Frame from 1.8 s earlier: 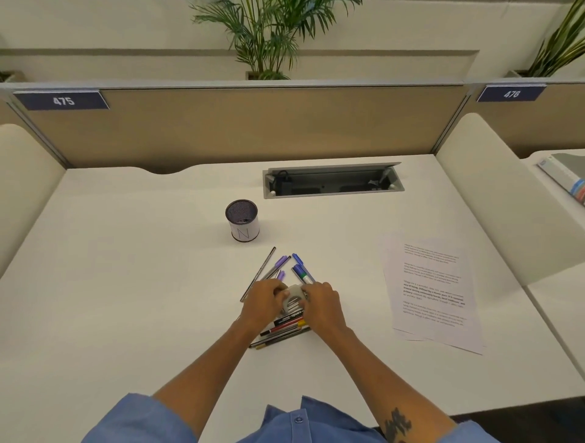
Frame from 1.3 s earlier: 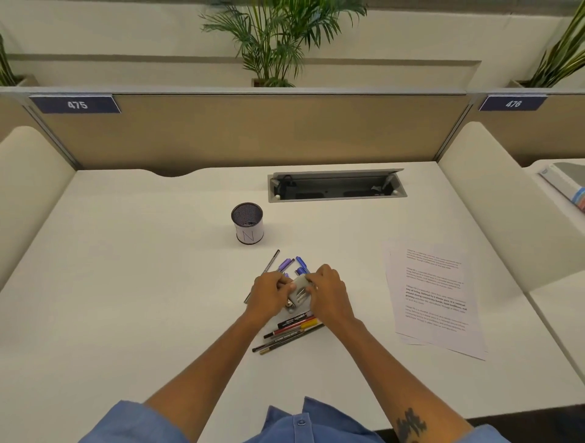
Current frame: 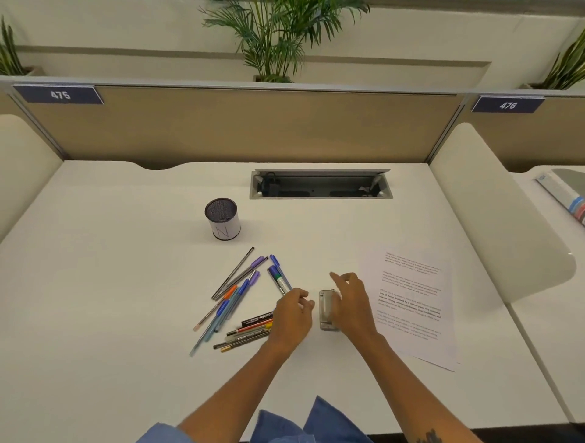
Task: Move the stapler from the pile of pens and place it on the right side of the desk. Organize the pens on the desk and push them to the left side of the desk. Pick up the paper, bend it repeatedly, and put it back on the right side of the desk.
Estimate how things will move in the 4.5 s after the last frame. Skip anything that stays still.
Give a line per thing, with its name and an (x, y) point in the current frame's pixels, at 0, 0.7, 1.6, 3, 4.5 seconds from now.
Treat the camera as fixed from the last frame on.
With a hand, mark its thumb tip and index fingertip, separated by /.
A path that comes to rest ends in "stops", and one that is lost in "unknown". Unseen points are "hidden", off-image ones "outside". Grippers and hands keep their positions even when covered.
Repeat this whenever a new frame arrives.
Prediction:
bunch of pens and pencils: (244, 303) (244, 290) (119, 305) outside hidden
left hand: (311, 301)/(307, 294) (258, 317)/(236, 280) (137, 333)/(124, 305) outside (323, 280)/(307, 244)
right hand: (335, 295)/(332, 275) (256, 296)/(266, 268) (138, 312)/(149, 284) outside (354, 270)/(367, 249)

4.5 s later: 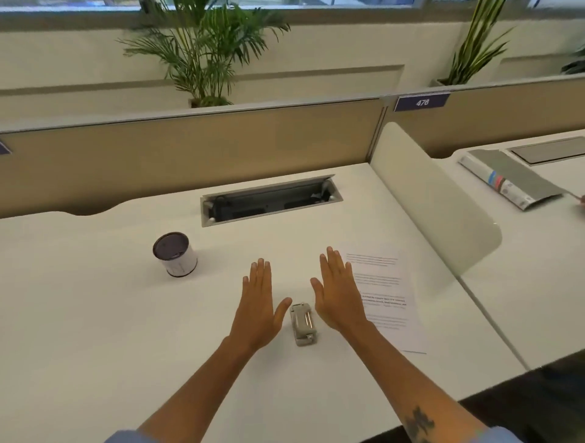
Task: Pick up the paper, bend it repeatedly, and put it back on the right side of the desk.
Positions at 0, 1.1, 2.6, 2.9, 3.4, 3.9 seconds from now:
stack of printed paper sheets: (379, 297) (374, 297) (314, 262) (247, 263) (211, 288) (183, 287)
left hand: (290, 296)/(268, 263) (353, 270)/(339, 263) (284, 253)/(279, 243) (203, 272)/(193, 254) (166, 314)/(151, 302) (140, 323)/(140, 313)
right hand: (318, 278)/(327, 255) (363, 300)/(374, 281) (338, 252)/(340, 241) (271, 262)/(274, 251) (227, 299)/(232, 286) (237, 314)/(240, 307)

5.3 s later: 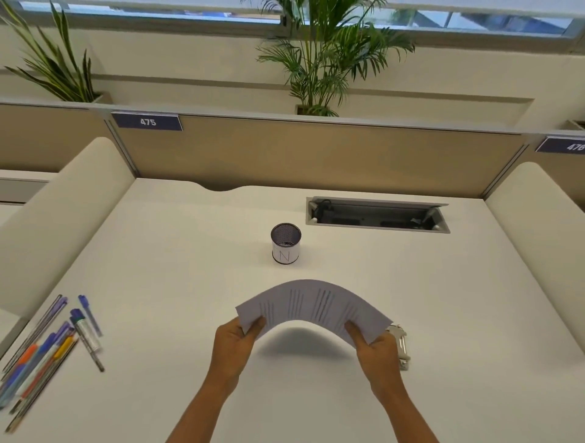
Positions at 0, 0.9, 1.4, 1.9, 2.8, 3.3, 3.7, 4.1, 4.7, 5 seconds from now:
stack of printed paper sheets: (311, 301) (313, 294) (318, 287) (316, 312) (309, 301) (307, 315) (309, 320) (301, 333) (309, 322) (333, 323)
left hand: (261, 320)/(263, 318) (271, 331)/(257, 308) (290, 283)/(291, 280) (289, 315)/(296, 317) (234, 304)/(235, 285) (262, 321)/(262, 311) (263, 328)/(263, 324) (251, 328)/(252, 327) (275, 337)/(272, 330) (301, 340)/(293, 331)
right hand: (349, 323)/(354, 328) (333, 307)/(338, 295) (345, 298)/(343, 295) (336, 323)/(334, 319) (364, 308)/(361, 303) (356, 329)/(358, 336) (352, 336)/(352, 339) (366, 315)/(357, 313) (337, 336)/(338, 326) (355, 337)/(357, 328)

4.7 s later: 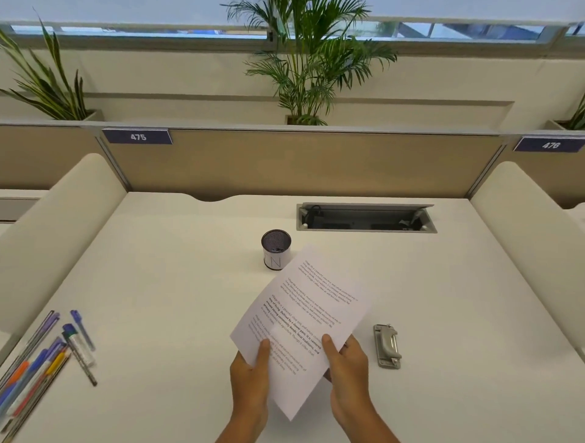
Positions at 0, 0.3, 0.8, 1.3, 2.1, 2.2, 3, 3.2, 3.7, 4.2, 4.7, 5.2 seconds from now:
stack of printed paper sheets: (300, 325) (323, 325) (405, 331) (453, 360) (439, 360) (436, 358) (434, 353) (433, 353) (430, 354) (428, 356) (426, 357) (434, 355)
left hand: (267, 341)/(264, 335) (292, 343)/(284, 335) (333, 336)/(340, 333) (373, 312)/(363, 304) (385, 307)/(368, 298) (385, 308)/(367, 298) (391, 308)/(364, 295) (388, 308)/(363, 294) (377, 313)/(360, 293) (375, 314)/(360, 293) (375, 314)/(361, 293) (383, 309)/(361, 294)
right hand: (327, 337)/(328, 327) (345, 338)/(346, 329) (432, 342)/(436, 333) (484, 366)/(481, 358) (468, 361)/(462, 352) (465, 358)/(460, 349) (461, 351)/(457, 342) (458, 351)/(456, 343) (454, 351)/(454, 345) (451, 355)/(450, 349) (453, 354)/(452, 350) (462, 354)/(461, 348)

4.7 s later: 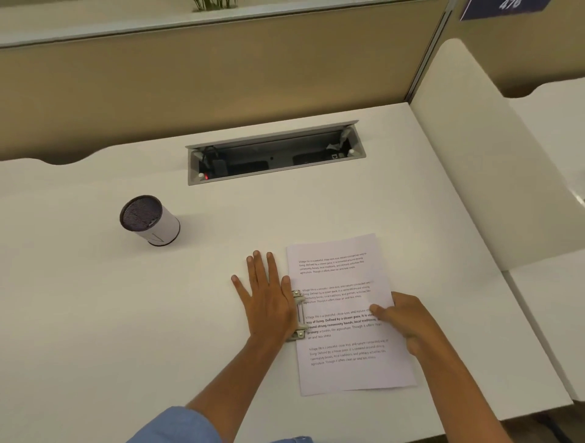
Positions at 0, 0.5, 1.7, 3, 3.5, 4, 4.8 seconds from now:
stack of printed paper sheets: (344, 314) (349, 313) (402, 275) (382, 267) (383, 273) (394, 271) (425, 272)
left hand: (282, 280)/(267, 256) (287, 275)/(269, 256) (359, 274)/(362, 271) (298, 239)/(297, 219) (328, 256)/(332, 240) (331, 243)/(339, 231) (400, 221)/(410, 205)
right hand: (371, 308)/(372, 301) (378, 308)/(379, 300) (424, 302)/(423, 296) (461, 308)/(466, 298) (419, 338)/(415, 329) (432, 329)/(436, 318) (438, 321)/(451, 310)

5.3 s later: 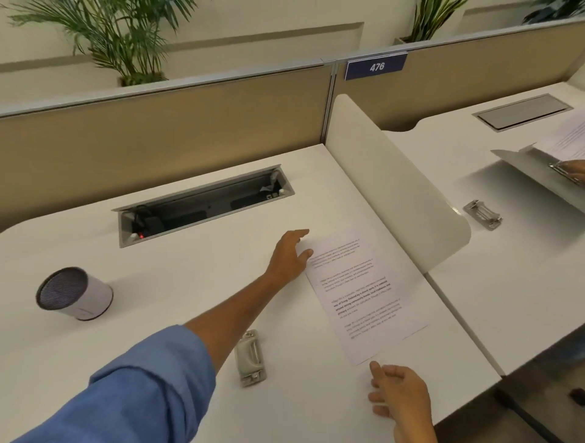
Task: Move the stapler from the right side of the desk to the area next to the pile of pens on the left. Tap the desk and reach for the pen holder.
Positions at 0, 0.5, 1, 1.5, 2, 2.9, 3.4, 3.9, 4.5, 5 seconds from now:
metal hole punch (stapler): (250, 358) (250, 358) (245, 360) (215, 371) outside outside outside outside outside outside
left hand: (309, 253)/(305, 235) (231, 331)/(228, 321) (234, 363)/(238, 350) (199, 374)/(202, 357) outside/(83, 429) outside outside outside outside (102, 433)/(69, 392)
right hand: (369, 362)/(378, 369) (262, 358)/(261, 353) (258, 355)/(253, 349) (228, 368)/(221, 359) outside/(96, 436) outside outside outside outside (173, 394)/(186, 344)

